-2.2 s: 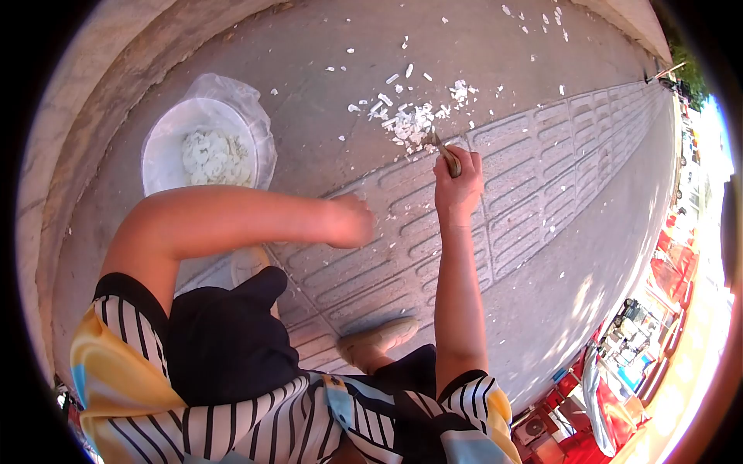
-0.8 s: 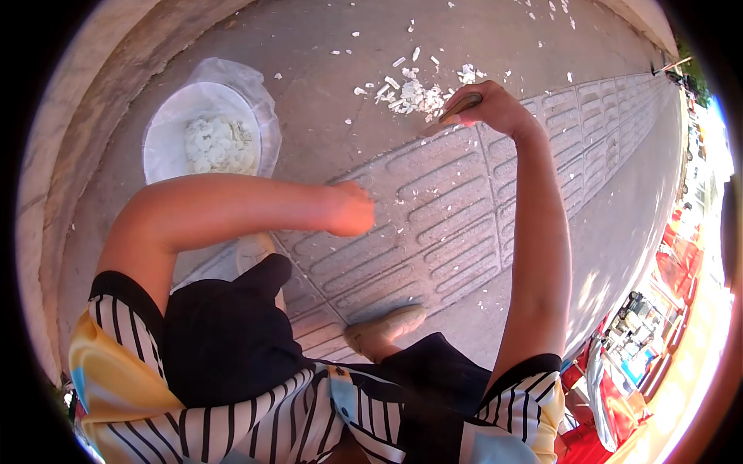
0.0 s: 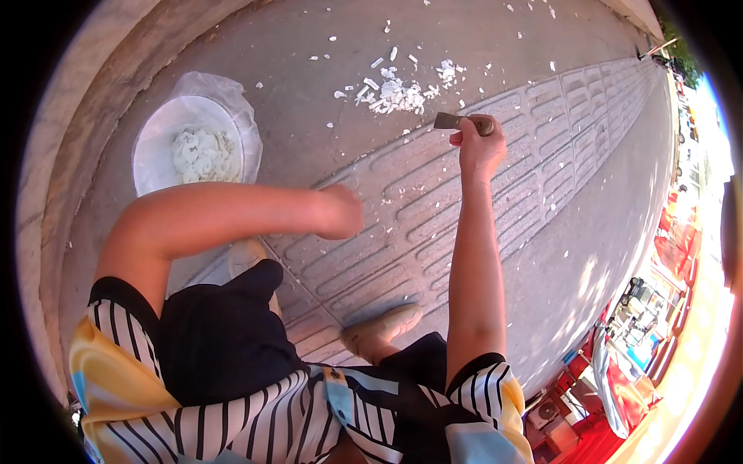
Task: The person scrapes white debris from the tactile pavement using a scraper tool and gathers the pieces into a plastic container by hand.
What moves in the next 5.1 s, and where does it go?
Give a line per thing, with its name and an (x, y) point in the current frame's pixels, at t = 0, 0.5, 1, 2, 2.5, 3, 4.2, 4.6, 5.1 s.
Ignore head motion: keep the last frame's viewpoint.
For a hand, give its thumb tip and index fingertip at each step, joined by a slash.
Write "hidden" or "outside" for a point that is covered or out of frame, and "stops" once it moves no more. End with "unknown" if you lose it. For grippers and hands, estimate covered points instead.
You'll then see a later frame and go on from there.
wooden-handled metal scraper: (462, 123) (473, 95) (446, 81) (461, 131) (449, 134) (455, 134) (483, 292) (456, 291) (455, 284)
left hand: (336, 223)/(332, 222) (332, 224)/(329, 220) (336, 217)/(332, 215) (394, 108)/(389, 105) (404, 121)/(396, 120) (356, 18)/(351, 15) (472, 175)/(476, 168) (447, 265)/(457, 258) (449, 273)/(458, 263)
right hand: (468, 123)/(469, 121) (476, 96)/(480, 91) (449, 87)/(456, 78) (471, 136)/(472, 132) (445, 136)/(455, 127) (455, 140)/(461, 132) (499, 304)/(493, 298) (467, 305)/(462, 301) (466, 298)/(462, 293)

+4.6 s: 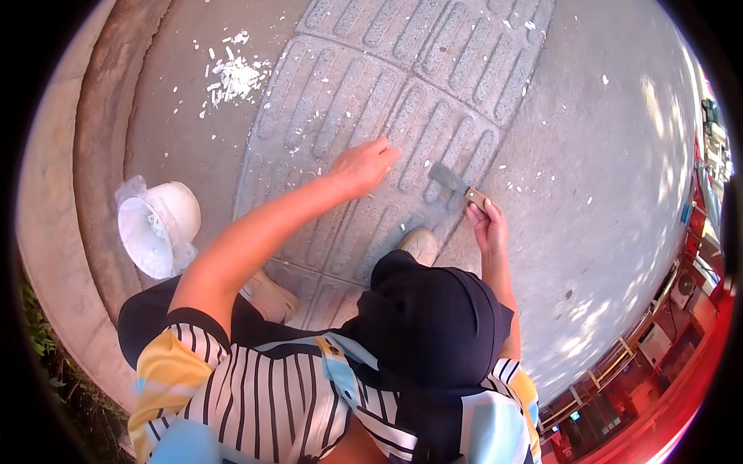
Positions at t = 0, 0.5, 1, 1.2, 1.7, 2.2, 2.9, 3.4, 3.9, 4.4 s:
wooden-handled metal scraper: (464, 190) (457, 182) (455, 179) (432, 162) (425, 156) (426, 157) (397, 123) (407, 134) (405, 142) (413, 155)
left hand: (389, 170)/(397, 154) (417, 175)/(420, 158) (412, 156)/(408, 149) (374, 146)/(372, 138) (374, 146)/(372, 139) (373, 148)/(371, 144) (339, 113)/(338, 109) (343, 112)/(340, 111) (352, 135)/(353, 133) (363, 146)/(363, 141)
right hand: (488, 202)/(482, 198) (483, 192)/(476, 189) (483, 188)/(476, 184) (461, 167)/(456, 164) (451, 156)/(447, 156) (450, 158)/(447, 156) (423, 120)/(419, 120) (436, 132)/(431, 131) (430, 140)/(427, 139) (440, 151)/(435, 151)

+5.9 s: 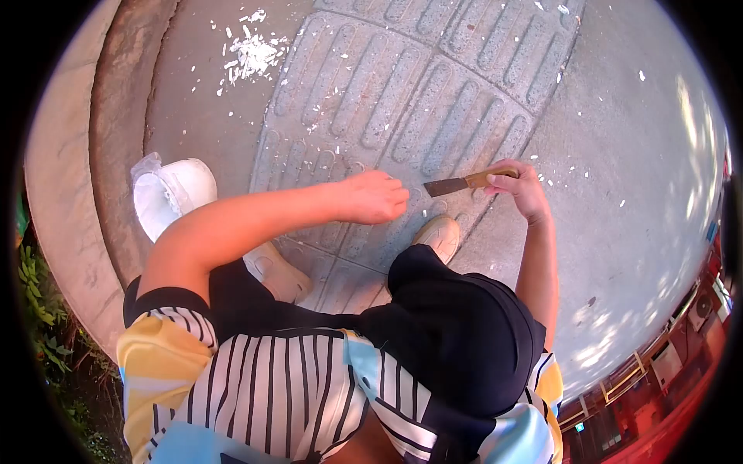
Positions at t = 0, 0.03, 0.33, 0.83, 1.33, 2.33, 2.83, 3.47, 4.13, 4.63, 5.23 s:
wooden-handled metal scraper: (469, 181) (475, 181) (510, 189) (546, 228) (608, 205) (590, 195) (573, 179) (580, 200) (573, 221) (568, 237) (547, 223)
left hand: (384, 209)/(385, 204) (403, 216)/(404, 211) (424, 219)/(424, 215) (429, 220)/(428, 217) (450, 197)/(454, 193) (449, 172)/(449, 169) (446, 168)/(445, 166) (445, 163)/(445, 162) (443, 157)/(442, 154) (451, 162)/(454, 158) (530, 182)/(539, 168)
right hand: (493, 178)/(490, 173) (499, 178)/(496, 173) (528, 204)/(528, 196) (549, 247)/(549, 243) (604, 226)/(612, 218) (589, 203)/(593, 196) (578, 204)/(579, 188) (577, 216)/(584, 206) (570, 231)/(575, 224) (574, 255)/(574, 251) (556, 239)/(553, 234)

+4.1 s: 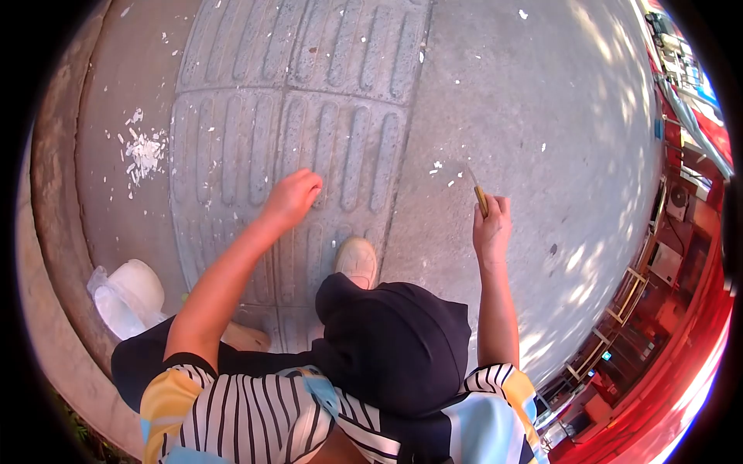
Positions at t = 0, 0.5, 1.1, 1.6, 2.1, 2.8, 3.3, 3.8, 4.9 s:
wooden-handled metal scraper: (478, 193) (485, 208) (463, 201) (460, 197) (456, 194) (452, 184) (371, 172) (297, 158) (158, 198)
small bunch of white debris chips: (443, 171) (443, 171) (443, 171) (445, 166) (444, 166) (432, 157) (318, 130) hidden hidden
left hand: (317, 189)/(317, 187) (327, 190)/(329, 185) (422, 172)/(427, 155) (434, 174)/(440, 162) (431, 175)/(439, 162) (401, 129)/(403, 137) (309, 105)/(330, 106) (54, 287)/(69, 292) (126, 334)/(122, 332)
right hand: (478, 204)/(481, 195) (497, 223)/(497, 219) (478, 213)/(475, 209) (477, 207)/(474, 203) (474, 203)/(470, 199) (471, 194)/(466, 189) (400, 204)/(397, 188) (331, 167)/(327, 151) (156, 187)/(156, 176)

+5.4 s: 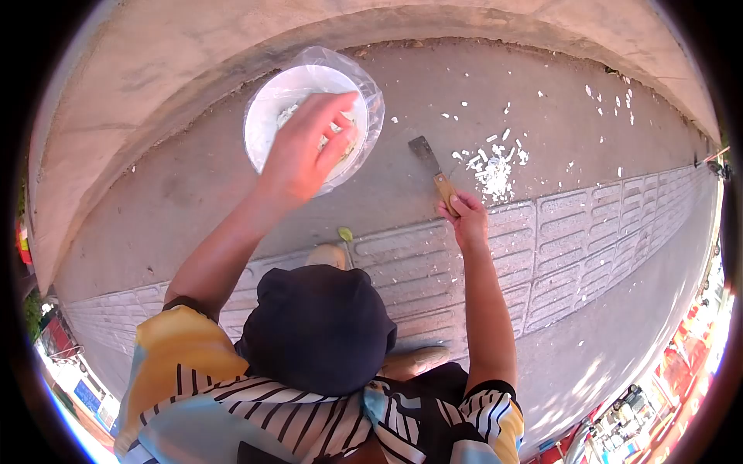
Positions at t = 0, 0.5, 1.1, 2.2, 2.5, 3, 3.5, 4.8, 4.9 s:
wooden-handled metal scraper: (437, 174) (426, 152) (459, 150) (528, 268) (530, 273) (525, 276) (514, 274) (531, 267) (536, 262)
left hand: (351, 137)/(356, 95) (389, 146)/(389, 124) (396, 177)/(410, 150) (390, 262)/(388, 242) (496, 283)/(503, 265) (486, 254)/(497, 250) (497, 251)/(498, 250) (494, 239)/(509, 232) (493, 256)/(506, 252)
right hand: (453, 197)/(452, 192) (442, 167)/(443, 164) (490, 166)/(486, 152) (529, 274)/(530, 270) (528, 279)/(527, 274) (538, 282)/(535, 278) (528, 281)/(525, 278) (546, 273)/(544, 269) (549, 271)/(546, 267)

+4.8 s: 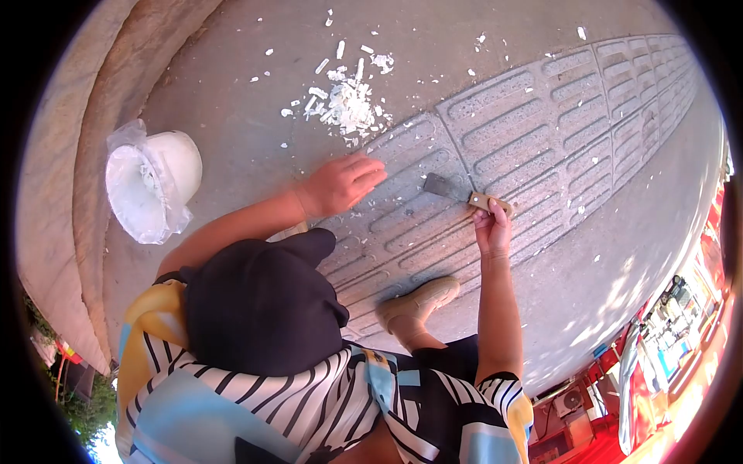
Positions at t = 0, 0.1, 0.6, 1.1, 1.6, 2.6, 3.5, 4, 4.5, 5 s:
wooden-handled metal scraper: (468, 197) (470, 191) (465, 202) (460, 214) (462, 187) (362, 127) (496, 184) (404, 140) (455, 81) (440, 67)
pile of white debris flakes: (349, 106) (349, 106) (349, 106) (349, 106) (349, 106) (350, 97) (351, 88) stops
left hand: (367, 191)/(383, 176) (376, 212)/(392, 201) (397, 189)/(414, 178) (422, 183)/(425, 178) (395, 133)/(391, 133) (315, 105)/(321, 97) (424, 179)/(425, 175) (357, 126)/(352, 118) (304, 144)/(294, 115) (291, 108)/(282, 79)
right hand: (493, 202)/(489, 196) (494, 199)/(490, 193) (485, 216)/(482, 207) (480, 232)/(477, 224) (486, 193)/(482, 184) (368, 125)/(370, 110) (521, 188)/(518, 182) (399, 142)/(402, 128) (453, 84)/(457, 70) (440, 77)/(444, 59)

